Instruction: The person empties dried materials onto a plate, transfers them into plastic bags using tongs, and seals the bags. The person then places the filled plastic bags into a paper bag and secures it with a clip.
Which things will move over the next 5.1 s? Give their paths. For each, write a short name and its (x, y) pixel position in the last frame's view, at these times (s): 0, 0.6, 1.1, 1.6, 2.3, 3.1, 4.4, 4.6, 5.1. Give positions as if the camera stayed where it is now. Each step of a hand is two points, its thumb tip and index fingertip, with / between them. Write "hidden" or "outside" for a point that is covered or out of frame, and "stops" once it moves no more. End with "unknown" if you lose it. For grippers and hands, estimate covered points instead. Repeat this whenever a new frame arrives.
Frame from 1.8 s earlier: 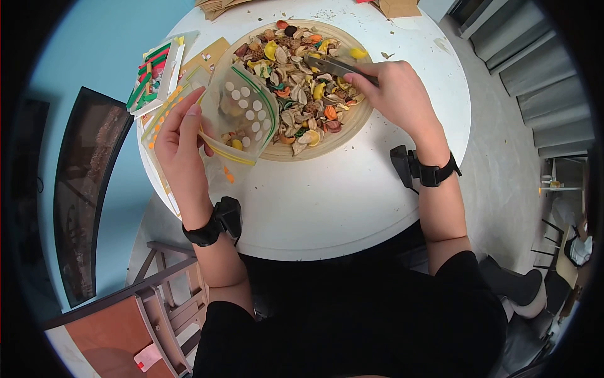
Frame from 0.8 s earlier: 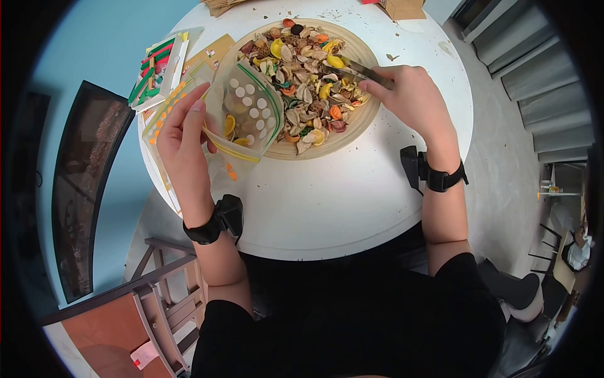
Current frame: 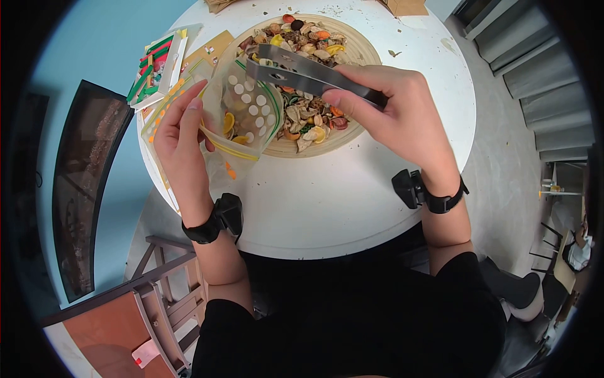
metal tongs: (311, 76) (359, 81) (303, 85) (378, 84) (361, 82) (280, 93) (341, 65) (331, 59) (343, 41)
dried yellow citrus slice: (331, 62) (325, 71) (236, 76) (244, 124) (244, 125) hidden hidden hidden hidden
right hand: (335, 93)/(338, 70) (373, 90)/(377, 77) (329, 101)/(334, 74) (394, 93)/(403, 94) (363, 89)/(374, 90) (298, 109)/(309, 94) (354, 74)/(363, 68) (347, 75)/(356, 66) (366, 71)/(371, 67)

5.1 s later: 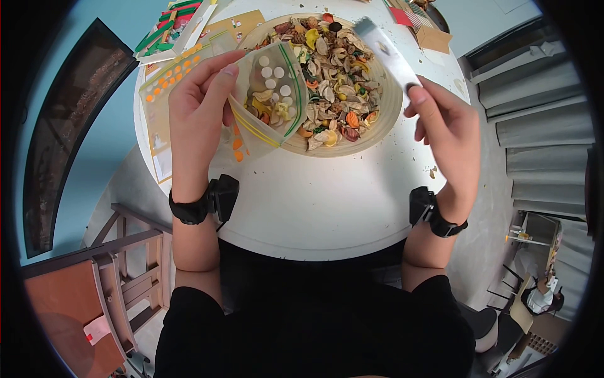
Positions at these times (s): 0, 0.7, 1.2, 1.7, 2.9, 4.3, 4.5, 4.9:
clear zip bag with white dots: (266, 96) (268, 97) (267, 96) (267, 96) (258, 88) (269, 96) stops
metal tongs: (391, 59) (368, 99) (371, 89) (355, 67) (367, 94) (369, 102) (372, 95) (369, 85)
left hand: (231, 68)/(242, 56) (233, 66)/(243, 55) (232, 69)/(243, 56) (231, 67)/(242, 55) (211, 66)/(217, 47) (230, 70)/(240, 56) stops
right hand: (406, 93)/(405, 90) (376, 108)/(385, 106) (382, 99)/(392, 98) (370, 97)/(377, 74) (377, 106)/(387, 96) (385, 114)/(389, 100) (389, 110)/(393, 98) (383, 110)/(388, 89)

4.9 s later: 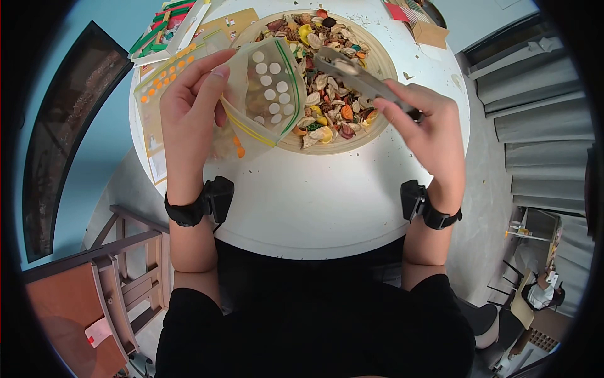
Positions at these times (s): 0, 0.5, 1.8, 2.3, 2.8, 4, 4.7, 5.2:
metal tongs: (364, 80) (389, 70) (363, 74) (382, 96) (385, 80) (376, 77) (381, 66) (373, 83)
right hand: (378, 105)/(384, 85) (398, 84)/(406, 84) (378, 101)/(382, 88) (392, 114)/(402, 97) (398, 98)/(406, 86) (389, 94)/(395, 84) (387, 74)/(396, 72) (374, 98)/(385, 83)

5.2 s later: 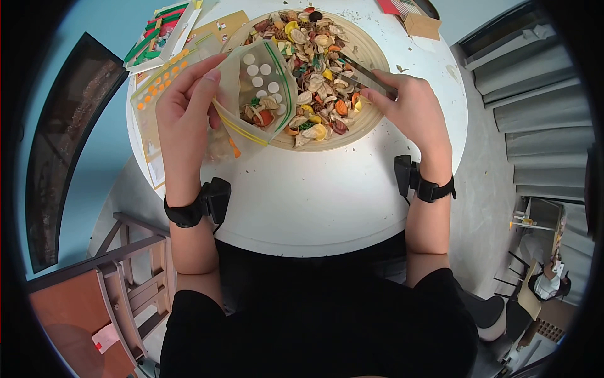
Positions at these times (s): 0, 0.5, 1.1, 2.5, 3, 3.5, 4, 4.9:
metal tongs: (364, 77) (364, 76) (338, 72) (368, 82) (366, 73) (316, 88) (377, 84) (360, 71)
right hand: (366, 92)/(377, 77) (371, 88)/(380, 78) (358, 91)/(360, 68) (377, 96)/(377, 76) (380, 89)/(382, 73) (347, 111)/(346, 77) (390, 93)/(392, 90) (375, 92)/(377, 74)

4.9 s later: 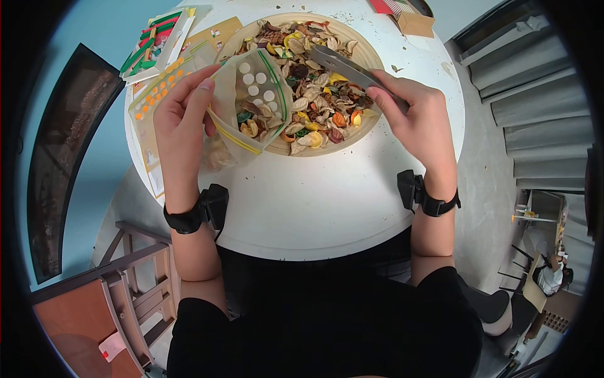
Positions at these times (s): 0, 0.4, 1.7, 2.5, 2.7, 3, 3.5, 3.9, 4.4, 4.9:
clear zip bag with white dots: (247, 103) (248, 104) (246, 105) (235, 100) (237, 100) (239, 100) (245, 103) stops
metal tongs: (354, 74) (362, 64) (360, 122) (374, 92) (382, 84) (362, 92) (358, 77) (334, 88) (362, 78) (364, 78)
left hand: (208, 80)/(218, 68) (207, 80)/(217, 68) (207, 81)/(218, 68) (180, 78)/(194, 62) unknown
right hand: (370, 94)/(372, 76) (376, 92)/(379, 69) (378, 141)/(371, 112) (389, 110)/(393, 91) (397, 98)/(403, 92) (369, 101)/(378, 90) (373, 91)/(377, 79) (353, 112)/(357, 83) (371, 86)/(377, 77) (375, 87)/(378, 79)

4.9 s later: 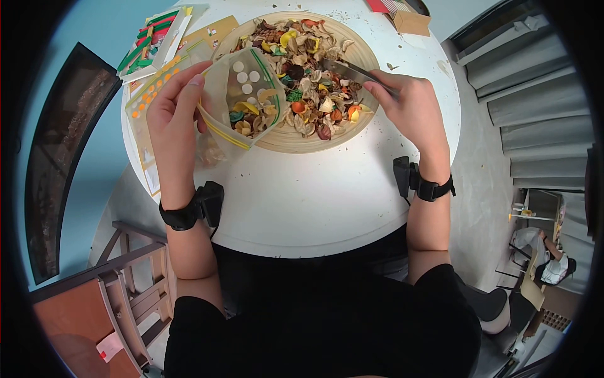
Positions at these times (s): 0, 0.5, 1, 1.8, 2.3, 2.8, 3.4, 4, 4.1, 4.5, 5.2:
metal tongs: (359, 76) (321, 80) (369, 89) (344, 69) (324, 86) (333, 82) (311, 80) (368, 95) (363, 94) (345, 86) (300, 96)
dark round dried pod: (295, 72) (295, 72) (295, 72) (295, 72) (295, 72) (313, 69) (269, 52) (262, 117) (262, 117) (262, 117) hidden
right hand: (369, 84)/(373, 76) (348, 100)/(350, 71) (382, 96)/(389, 91) (359, 89)/(363, 73) (338, 98)/(347, 78) (345, 97)/(352, 84) (330, 105)/(339, 80) (381, 109)/(388, 90) (377, 108)/(383, 90) (360, 99)/(366, 87) (334, 118)/(335, 87)

